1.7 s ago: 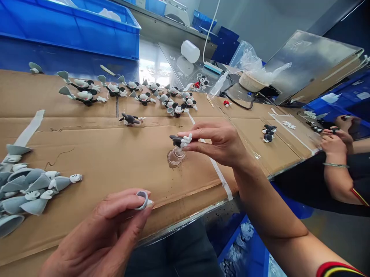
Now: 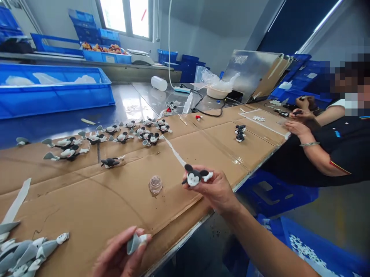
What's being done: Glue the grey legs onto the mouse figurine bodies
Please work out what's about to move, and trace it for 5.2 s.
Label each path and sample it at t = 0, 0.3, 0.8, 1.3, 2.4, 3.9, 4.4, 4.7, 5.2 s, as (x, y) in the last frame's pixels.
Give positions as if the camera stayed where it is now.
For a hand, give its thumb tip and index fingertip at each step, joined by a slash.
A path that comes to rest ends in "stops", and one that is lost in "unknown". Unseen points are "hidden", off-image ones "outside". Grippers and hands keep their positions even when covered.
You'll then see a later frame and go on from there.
black and white mouse figurine body: (195, 177) (202, 213) (192, 236) (189, 241) (185, 240) (187, 250) (188, 257) (188, 258) (187, 261)
grey cone piece with white glove: hidden hidden (155, 246) (154, 247) (156, 249) (162, 256) (162, 261) (163, 262) (163, 266)
right hand: (190, 188)/(188, 170) (195, 217)/(195, 203) (186, 236)/(187, 222) (190, 237)/(182, 226) (183, 235)/(181, 227) (182, 239)/(181, 240) (181, 244)/(183, 249) (180, 245)/(181, 249) (182, 247)/(182, 252)

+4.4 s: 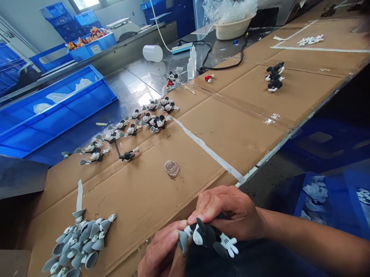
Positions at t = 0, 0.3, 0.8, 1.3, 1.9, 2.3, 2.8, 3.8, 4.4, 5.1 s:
grey cone piece with white glove: (184, 239) (185, 239) (186, 243) (186, 243) (189, 244) (189, 245) (189, 245) hidden hidden hidden
left hand: (194, 240)/(179, 233) (191, 240)/(180, 234) (183, 249)/(177, 238) (189, 247)/(178, 239) stops
right hand: (202, 224)/(203, 229) (201, 223)/(202, 228) (203, 226)/(201, 232) (202, 229)/(203, 236) (201, 226)/(207, 232) (203, 226)/(207, 233) (201, 225)/(206, 233) outside unknown

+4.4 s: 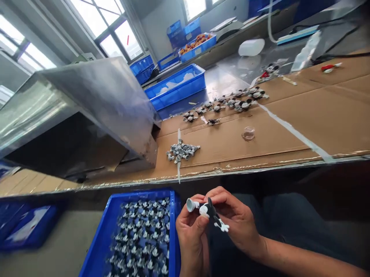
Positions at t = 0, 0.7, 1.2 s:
black and white mouse figurine body: (210, 212) outside outside
left hand: (207, 213)/(201, 198) outside outside
right hand: (206, 211)/(209, 206) (194, 240)/(190, 235) (203, 228)/(206, 226)

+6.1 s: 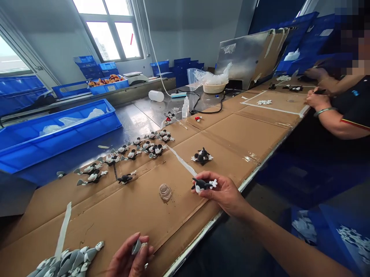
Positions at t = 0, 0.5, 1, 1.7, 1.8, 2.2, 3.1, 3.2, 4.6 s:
black and white mouse figurine body: (203, 185) (179, 179) (172, 184) (169, 188) (168, 187) (168, 186) (168, 188) (168, 189) (188, 206)
right hand: (198, 193)/(195, 179) (177, 188)/(172, 177) (171, 185)/(164, 182) (171, 184)/(160, 186) (170, 184)/(159, 186) (169, 187)/(160, 185) (171, 185)/(157, 188) (171, 186)/(158, 188) (184, 214)/(184, 201)

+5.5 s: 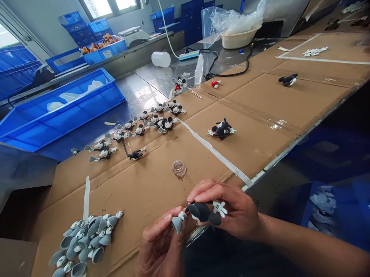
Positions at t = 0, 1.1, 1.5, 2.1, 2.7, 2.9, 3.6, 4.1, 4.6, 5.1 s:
black and white mouse figurine body: (203, 212) (204, 218) (204, 220) (204, 220) (207, 223) stops
grey cone piece with white glove: (179, 221) (180, 224) (182, 228) (182, 230) (186, 234) stops
left hand: (186, 218)/(172, 219) (187, 221)/(174, 220) (189, 229)/(175, 225) (190, 231)/(174, 229) (191, 234)/(181, 232) (191, 233)/(181, 231) (194, 235)/(181, 232) (190, 232)/(180, 230) (192, 234)/(182, 233) (193, 237)/(182, 233)
right hand: (199, 220)/(196, 204) (199, 226)/(198, 210) (200, 231)/(199, 213) (199, 237)/(200, 214) (201, 237)/(204, 216) stops

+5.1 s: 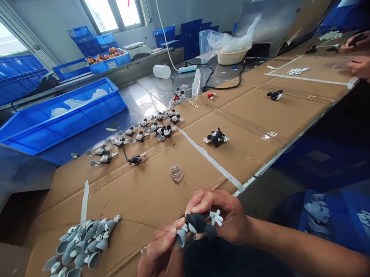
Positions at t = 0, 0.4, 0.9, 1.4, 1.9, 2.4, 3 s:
black and white mouse figurine body: (200, 223) (199, 223) (204, 276) hidden hidden outside hidden
grey cone piece with white glove: (182, 235) (180, 236) outside hidden hidden outside outside
left hand: (188, 238)/(177, 234) (190, 240)/(179, 236) outside/(157, 273) unknown
right hand: (194, 239)/(197, 218) (193, 240)/(196, 220) outside/(196, 271) unknown

